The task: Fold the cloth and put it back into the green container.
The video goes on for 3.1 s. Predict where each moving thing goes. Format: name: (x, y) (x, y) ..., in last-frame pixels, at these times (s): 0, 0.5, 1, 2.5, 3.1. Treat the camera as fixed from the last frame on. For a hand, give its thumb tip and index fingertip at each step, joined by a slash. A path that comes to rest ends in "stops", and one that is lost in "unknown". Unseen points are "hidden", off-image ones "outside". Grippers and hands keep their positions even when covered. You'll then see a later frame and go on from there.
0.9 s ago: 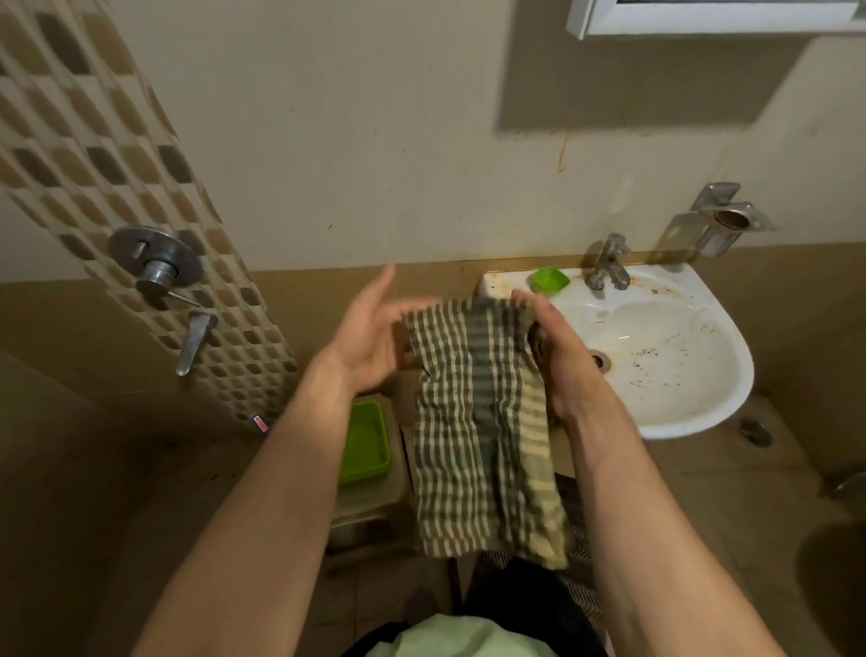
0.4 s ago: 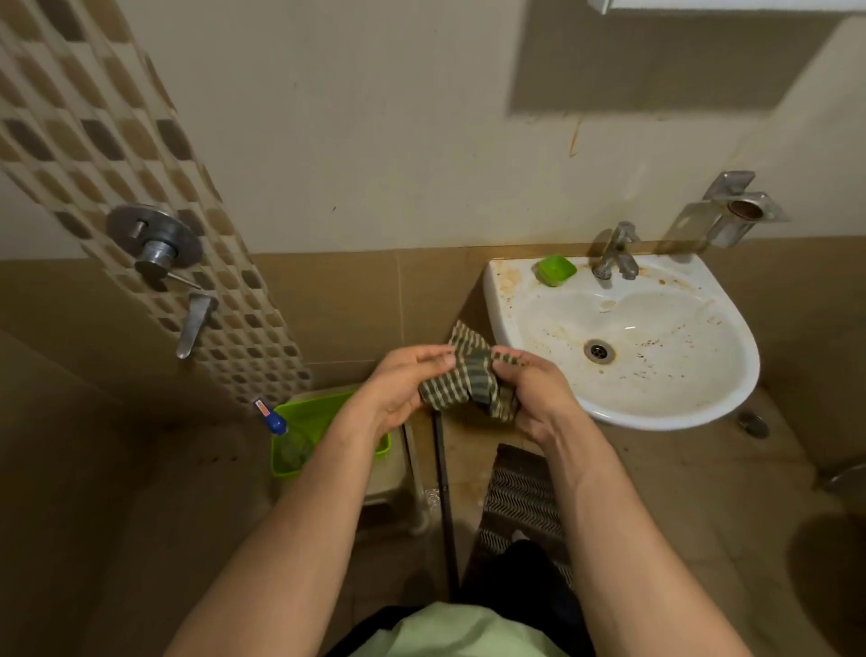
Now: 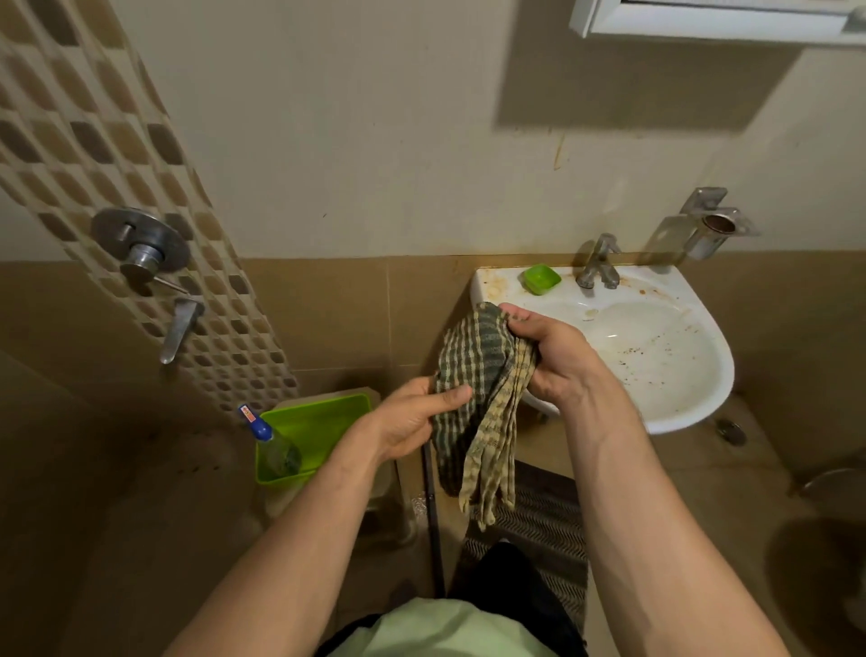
green checkered cloth: (480, 404) (444, 438) (445, 434) (355, 441) (337, 431)
left hand: (476, 395)/(479, 392) (444, 375)/(452, 392) (427, 405)/(393, 375) (311, 454)/(304, 433) (327, 467)/(303, 439)
right hand: (508, 330)/(491, 315) (469, 411)/(496, 397) (482, 415)/(478, 398) (379, 441)/(371, 432) (381, 452)/(379, 431)

